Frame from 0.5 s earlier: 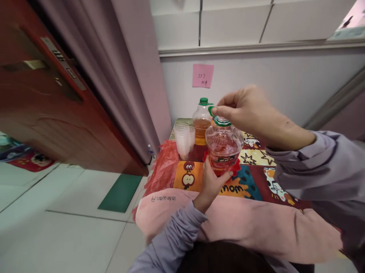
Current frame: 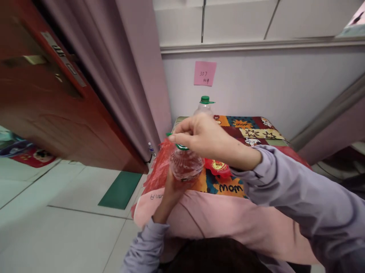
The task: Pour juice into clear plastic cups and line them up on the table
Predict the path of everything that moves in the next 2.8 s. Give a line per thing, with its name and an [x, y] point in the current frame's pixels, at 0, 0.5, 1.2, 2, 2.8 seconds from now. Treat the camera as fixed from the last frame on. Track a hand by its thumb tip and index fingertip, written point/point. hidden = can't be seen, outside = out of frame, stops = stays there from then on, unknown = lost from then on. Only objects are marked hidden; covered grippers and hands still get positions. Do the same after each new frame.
right hand: [168, 140]/[181, 150] [238, 138]/[238, 139] [247, 163]/[246, 165] unknown

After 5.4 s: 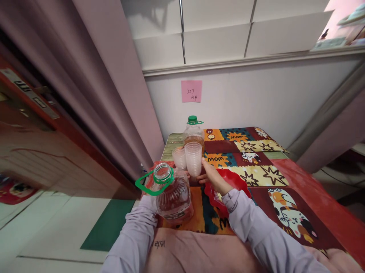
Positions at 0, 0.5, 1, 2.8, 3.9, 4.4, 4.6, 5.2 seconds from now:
right hand: [201, 157]/[195, 162] [202, 152]/[196, 157] [198, 149]/[196, 143] [251, 180]/[250, 173] [227, 188]/[231, 182] [242, 183]/[240, 177] [235, 188]/[238, 174] [229, 188]/[233, 176]

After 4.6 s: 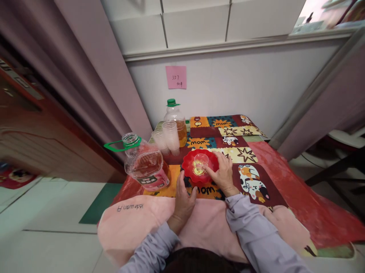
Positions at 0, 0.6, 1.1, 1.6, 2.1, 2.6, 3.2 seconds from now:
left hand: [193, 186]/[183, 172] [193, 187]/[184, 173] [194, 189]/[185, 174] [194, 188]/[185, 173] [193, 187]/[184, 173] [193, 188]/[188, 176] [180, 209]/[180, 200]
right hand: [205, 163]/[211, 153] [201, 164]/[207, 155] [200, 164]/[209, 153] [217, 165]/[218, 159] [205, 164]/[213, 157] [200, 164]/[206, 160] [202, 162]/[207, 151]

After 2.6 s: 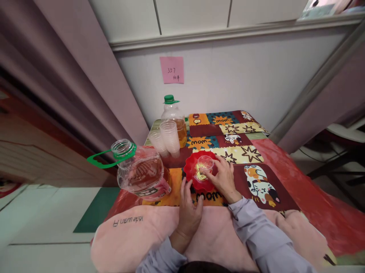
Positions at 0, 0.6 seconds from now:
single clear plastic cup: [204, 167] [200, 173]
left hand: [198, 194]/[192, 181] [186, 226]/[187, 215]
right hand: [203, 168]/[209, 162] [210, 169]/[215, 156]

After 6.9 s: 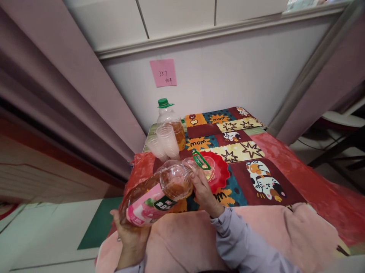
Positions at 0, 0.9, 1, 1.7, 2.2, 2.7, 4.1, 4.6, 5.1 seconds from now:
right hand: [190, 173]/[185, 163] [191, 171]/[188, 164] [192, 170]/[188, 164] [193, 169]/[188, 162] stops

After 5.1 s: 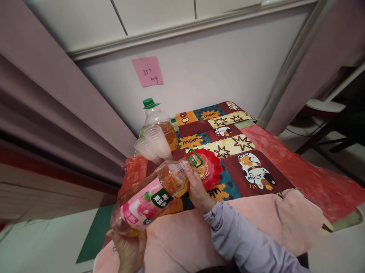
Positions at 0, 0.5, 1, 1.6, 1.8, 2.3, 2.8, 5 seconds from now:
open juice bottle with pink label and green handle: [153, 195] [153, 195] [155, 195] [152, 198] [154, 192] [155, 192] [160, 190] hidden
single clear plastic cup: [201, 166] [201, 166] [201, 166] [201, 166] [201, 166] [200, 167] [199, 167] [243, 120]
left hand: [99, 226]/[125, 204] [104, 225]/[126, 206] [107, 217]/[125, 203] [103, 230]/[110, 202] [155, 224]/[128, 179] [159, 214]/[138, 174] [162, 213]/[140, 174] unknown
right hand: [186, 166]/[181, 163] [185, 166]/[181, 162] [184, 168]/[181, 162] [177, 178]/[175, 166] [169, 182]/[166, 172] [175, 191]/[178, 157] [206, 171]/[207, 168] [237, 118]/[250, 109]

